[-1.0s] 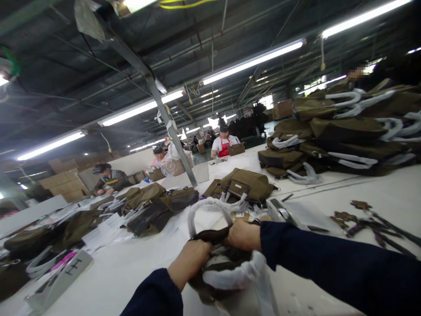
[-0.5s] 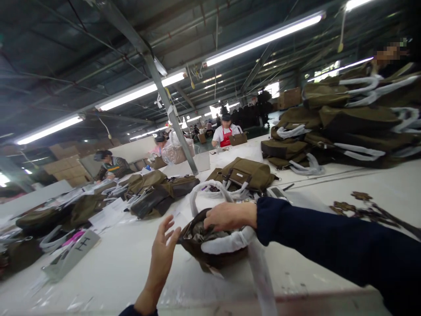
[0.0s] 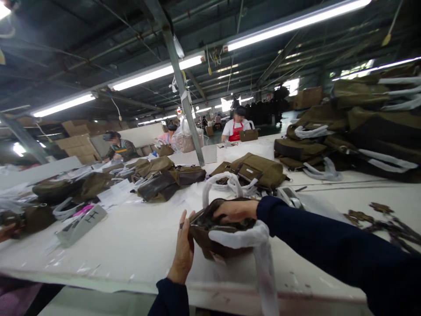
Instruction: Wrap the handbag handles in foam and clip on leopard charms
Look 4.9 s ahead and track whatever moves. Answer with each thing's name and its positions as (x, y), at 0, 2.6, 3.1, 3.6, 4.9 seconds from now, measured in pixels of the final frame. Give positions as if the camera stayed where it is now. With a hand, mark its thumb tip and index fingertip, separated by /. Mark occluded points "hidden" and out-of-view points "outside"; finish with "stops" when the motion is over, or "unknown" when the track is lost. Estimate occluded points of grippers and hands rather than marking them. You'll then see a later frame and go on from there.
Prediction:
olive handbag with foam-wrapped handles and paper tag: (222, 235) (220, 255) (219, 257) (227, 254) (225, 248)
left hand: (188, 220)/(188, 211) (208, 186)/(210, 191) (200, 229)/(207, 224) (205, 229)/(208, 222) (232, 194)/(230, 191)
right hand: (223, 220)/(214, 222) (242, 281)/(252, 281) (234, 225)/(226, 216) unknown

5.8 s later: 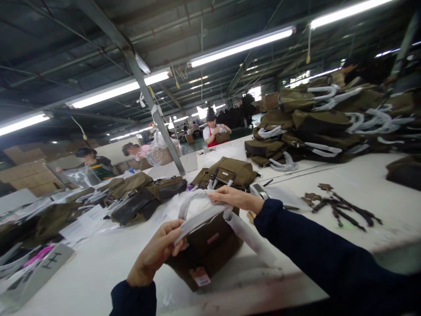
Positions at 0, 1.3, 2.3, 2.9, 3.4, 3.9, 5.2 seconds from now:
left hand: (182, 228)/(189, 232) (183, 204)/(183, 199) (194, 220)/(192, 213) (197, 228)/(204, 222) (200, 221)/(205, 214) (200, 194)/(198, 200) unknown
right hand: (212, 196)/(219, 205) (205, 190)/(201, 179) (205, 190)/(200, 188) (206, 183)/(206, 185) (207, 185)/(206, 187) (220, 198)/(218, 191) (204, 248)/(201, 242)

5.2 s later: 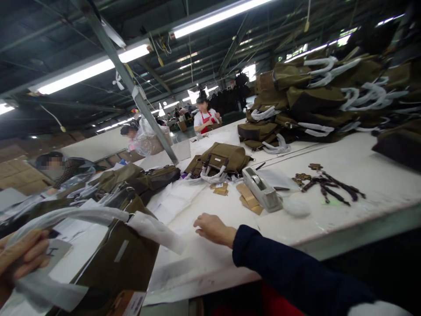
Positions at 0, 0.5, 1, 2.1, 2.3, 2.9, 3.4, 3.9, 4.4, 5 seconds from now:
olive handbag with foam-wrapped handles and paper tag: hidden hidden (158, 258) (181, 249) (179, 250) (178, 250) (178, 253) (177, 257) (177, 260) (175, 261)
white serrated foam strip: (196, 230) (196, 230) (224, 214) (190, 208) (188, 208) (181, 201) (160, 188) (169, 189) (167, 190) (164, 194)
right hand: (197, 233)/(195, 228) (192, 230)/(188, 221) (229, 216)/(228, 215) (188, 206)/(196, 207) (182, 203)/(190, 204) (182, 207)/(177, 207) (163, 185)/(168, 191) (169, 192)/(178, 197) (168, 195)/(176, 202) (166, 195)/(170, 201)

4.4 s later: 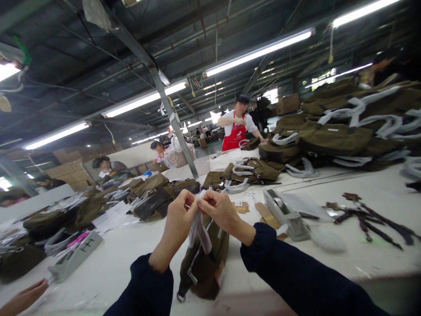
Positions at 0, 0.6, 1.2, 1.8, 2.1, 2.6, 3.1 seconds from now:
olive handbag with foam-wrapped handles and paper tag: (205, 259) (203, 260) (203, 262) (200, 263) (202, 265) (203, 273) (201, 280)
left hand: (200, 200)/(196, 205) (195, 200)/(194, 202) (192, 198)/(186, 198) (191, 190)/(186, 190) (200, 210)/(195, 196) (203, 216)/(204, 200) (199, 220)/(199, 205)
right hand: (199, 202)/(205, 210) (198, 202)/(200, 208) (199, 201)/(204, 211) (195, 202)/(203, 205) (198, 193)/(203, 203) (189, 197)/(192, 211) unknown

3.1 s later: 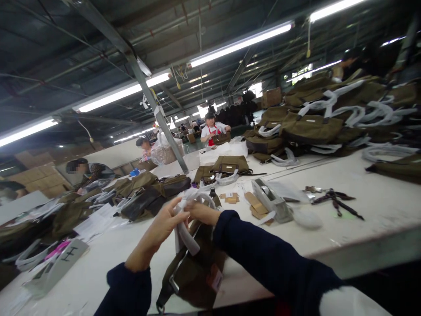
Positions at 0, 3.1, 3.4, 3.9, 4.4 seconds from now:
left hand: (191, 213)/(190, 199) (208, 248)/(206, 237) stops

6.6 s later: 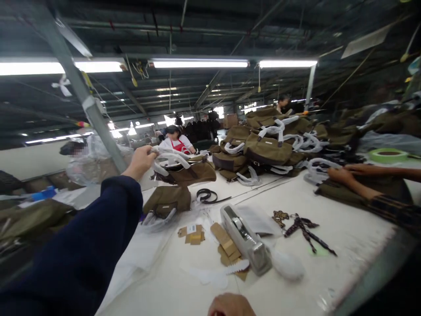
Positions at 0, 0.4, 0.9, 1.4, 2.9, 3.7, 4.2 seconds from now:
olive handbag with foam-wrapped handles and metal logo plate: (187, 172) outside outside outside outside outside outside
left hand: (159, 154)/(159, 157) (126, 194)/(125, 198) unknown

